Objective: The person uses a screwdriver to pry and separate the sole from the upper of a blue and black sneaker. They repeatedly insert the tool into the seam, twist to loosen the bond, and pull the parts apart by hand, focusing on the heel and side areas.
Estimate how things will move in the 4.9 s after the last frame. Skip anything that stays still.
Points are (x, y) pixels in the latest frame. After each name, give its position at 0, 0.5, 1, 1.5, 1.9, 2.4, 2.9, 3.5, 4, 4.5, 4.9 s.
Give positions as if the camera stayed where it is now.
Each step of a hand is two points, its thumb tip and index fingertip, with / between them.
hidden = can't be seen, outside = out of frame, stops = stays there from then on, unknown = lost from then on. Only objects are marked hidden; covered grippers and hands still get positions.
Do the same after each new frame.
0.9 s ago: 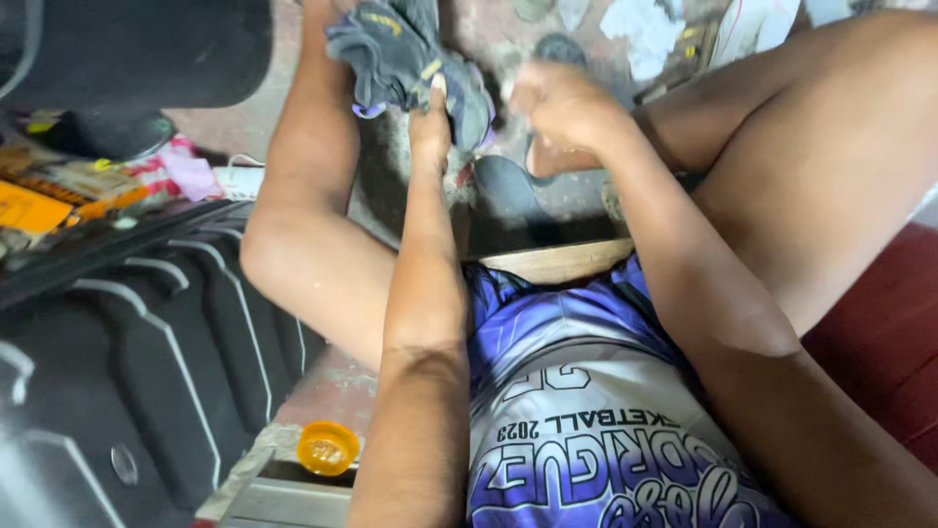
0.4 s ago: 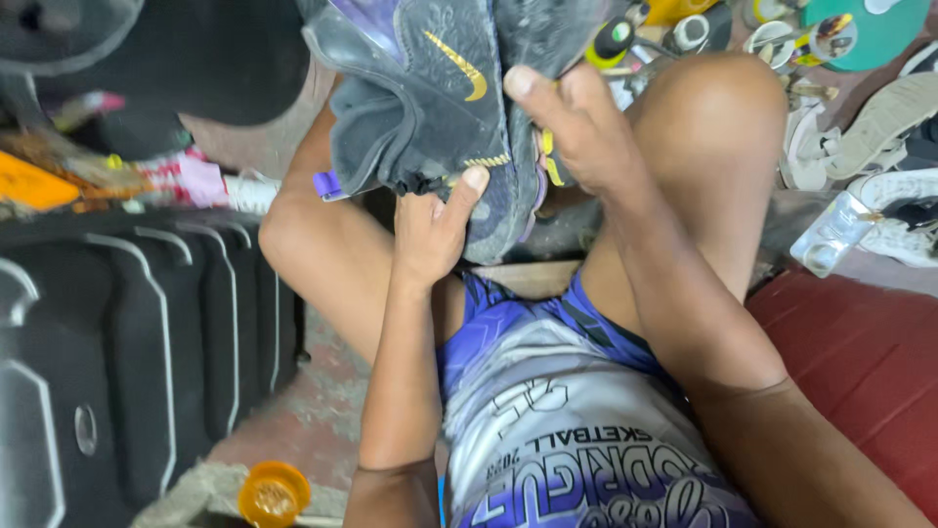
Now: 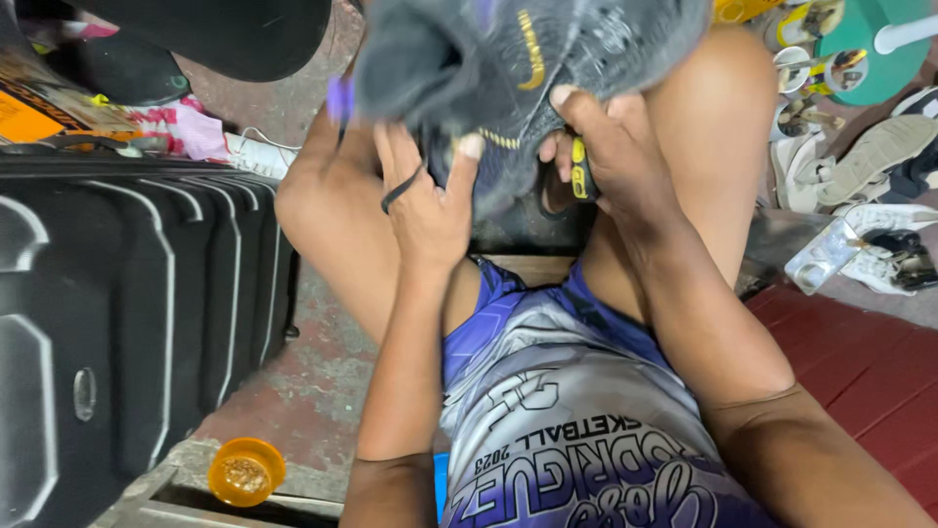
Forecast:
black and blue sneaker with loose sole: (491, 81) (438, 118) (477, 112) outside (532, 15) (651, 62) (639, 64) (638, 41) (609, 52) (565, 57) (550, 36)
yellow-handled screwdriver: (580, 167) (575, 210) (611, 214) (610, 188) (581, 199) hidden hidden hidden hidden hidden hidden
black hard-shell suitcase: (132, 330) (132, 330) (132, 330) (132, 330) (132, 330) (132, 330) (121, 315) (191, 357) (212, 344) (220, 366) (245, 357)
left hand: (482, 146)/(433, 107) (476, 161)/(456, 142) (507, 149)/(494, 132) (496, 44)/(508, 82) (577, 62)/(557, 48) outside outside (52, 409)/(14, 451) (58, 403)/(26, 426) (120, 412)/(61, 416) (588, 110)/(536, 55)
right hand: (562, 95)/(544, 103) (546, 159)/(540, 155) (591, 161)/(577, 173) (581, 154)/(574, 157) (613, 119)/(641, 54) (765, 26)/(684, 89) (733, 28)/outside (699, 26)/(637, 12) (706, 4)/outside (646, 30)/outside (597, 56)/(592, 14)

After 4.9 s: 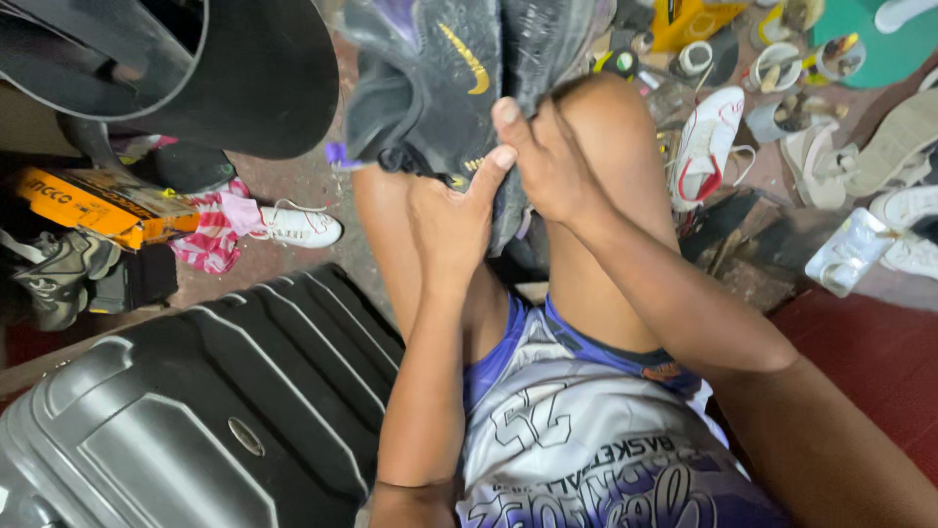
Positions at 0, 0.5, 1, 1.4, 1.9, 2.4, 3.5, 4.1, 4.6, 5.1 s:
black and blue sneaker with loose sole: (462, 95) (473, 123) (463, 141) (439, 148) (419, 150) (445, 146) (435, 203) (433, 212) (460, 233) (467, 225)
left hand: (503, 154)/(451, 114) (483, 172)/(472, 164) (461, 178)/(465, 181) (461, 192)/(445, 180) (446, 179)/(431, 175) (471, 268)/(425, 285) (473, 219)/(469, 221) (497, 198)/(457, 185) (503, 229)/(493, 230) (500, 234)/(477, 228)
right hand: (504, 107)/(505, 69) (516, 174)/(512, 171) (530, 215)/(524, 208) (512, 174)/(532, 207) (503, 189)/(510, 180) (510, 182)/(529, 154) (458, 145)/(491, 157) (443, 143)/(484, 134) (443, 148)/(488, 132) (440, 156)/(494, 151)

